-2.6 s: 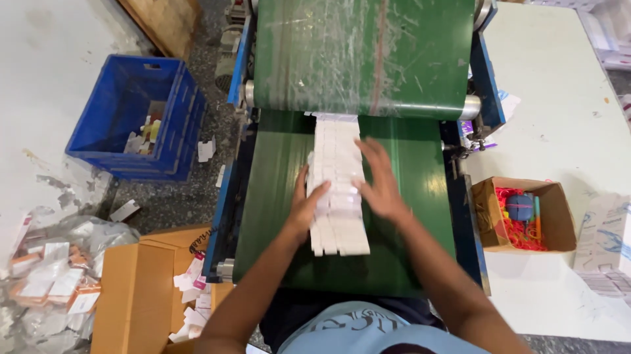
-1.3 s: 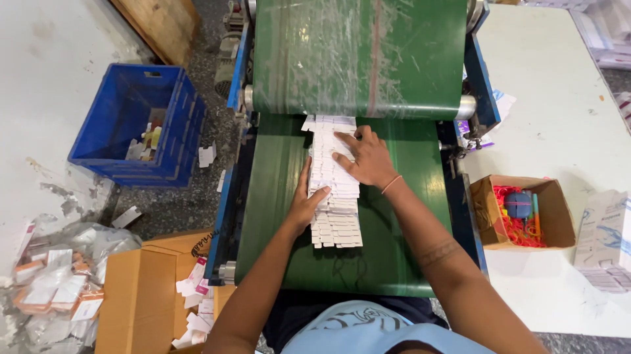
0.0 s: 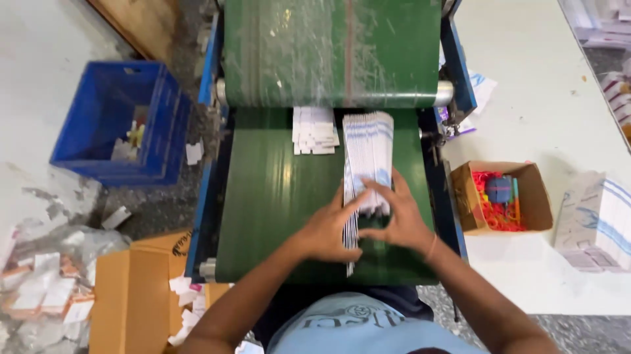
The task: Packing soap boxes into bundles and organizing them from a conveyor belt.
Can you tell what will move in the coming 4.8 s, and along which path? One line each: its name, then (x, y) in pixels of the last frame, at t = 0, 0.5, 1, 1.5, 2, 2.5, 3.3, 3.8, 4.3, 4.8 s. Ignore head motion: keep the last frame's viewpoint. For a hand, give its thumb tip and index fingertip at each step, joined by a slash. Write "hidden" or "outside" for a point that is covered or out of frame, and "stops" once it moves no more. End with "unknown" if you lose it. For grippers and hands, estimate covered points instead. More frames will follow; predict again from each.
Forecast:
large stack of flat white-and-blue soap cartons: (367, 172) (377, 157) (368, 158) (373, 157) (373, 159) (368, 161) (368, 165) (368, 167) (386, 177) (373, 160)
small batch of flat white soap cartons: (314, 131) (314, 131) (314, 131) (314, 131) (314, 131) (314, 131) (243, 174) (364, 177) (396, 165) hidden
left hand: (357, 254)/(366, 187) (363, 215)/(346, 136) (360, 206)/(351, 143) (370, 208)/(363, 145) (376, 217)/(351, 153) (304, 202)/(301, 197) (227, 217)/(219, 212) (361, 235)/(356, 186) (369, 241)/(370, 194) (368, 223)/(358, 153)
right hand: (358, 235)/(366, 181) (382, 205)/(389, 154) (370, 208)/(378, 158) (371, 206)/(376, 162) (362, 172)/(402, 123) (359, 170)/(398, 126) (358, 174)/(399, 131) (366, 204)/(384, 155) (374, 236)/(386, 178) (372, 216)/(377, 164)

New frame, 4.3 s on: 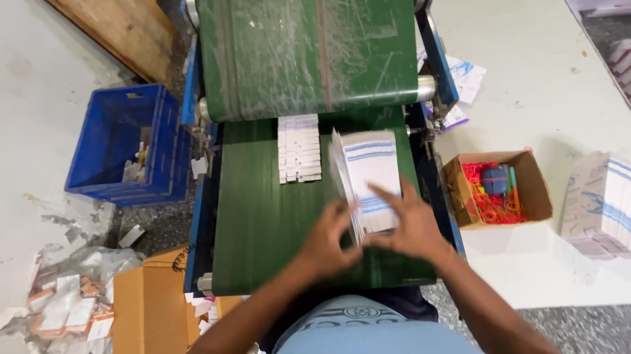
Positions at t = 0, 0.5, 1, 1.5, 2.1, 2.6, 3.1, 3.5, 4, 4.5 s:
large stack of flat white-and-blue soap cartons: (372, 182) (358, 166) (356, 150) (360, 158) (367, 165) (364, 240) (468, 255) (526, 259) (527, 252) (581, 265)
left hand: (361, 248)/(357, 201) (360, 229)/(344, 160) (357, 217)/(337, 152) (358, 220)/(342, 145) (371, 214)/(345, 160) (360, 239)/(353, 221) (447, 192)/(444, 188) (497, 211)/(486, 209) (498, 202)/(491, 200) (513, 194)/(515, 189)
right hand: (364, 243)/(371, 184) (362, 222)/(361, 170) (363, 202)/(369, 150) (366, 203)/(365, 148) (355, 169)/(395, 132) (378, 248)/(370, 215) (488, 280)/(462, 243) (539, 288)/(519, 249) (542, 280)/(519, 244) (590, 295)/(572, 257)

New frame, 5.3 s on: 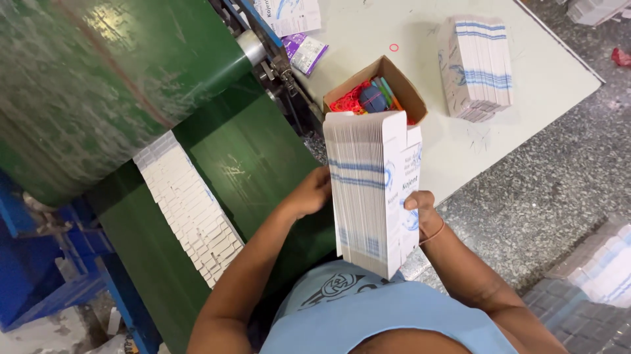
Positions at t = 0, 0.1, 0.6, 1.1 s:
large stack of flat white-and-blue soap cartons: (373, 192) (374, 196) (361, 203) (331, 148)
red rubber band: (359, 136) (356, 140) (337, 168) (328, 113)
left hand: (338, 183)/(349, 177) (338, 179)/(353, 178) (315, 197)/(340, 161) (316, 227)/(286, 193)
right hand: (409, 204)/(367, 175) (411, 209)/(373, 179) (377, 229)/(360, 164) (348, 156)/(322, 139)

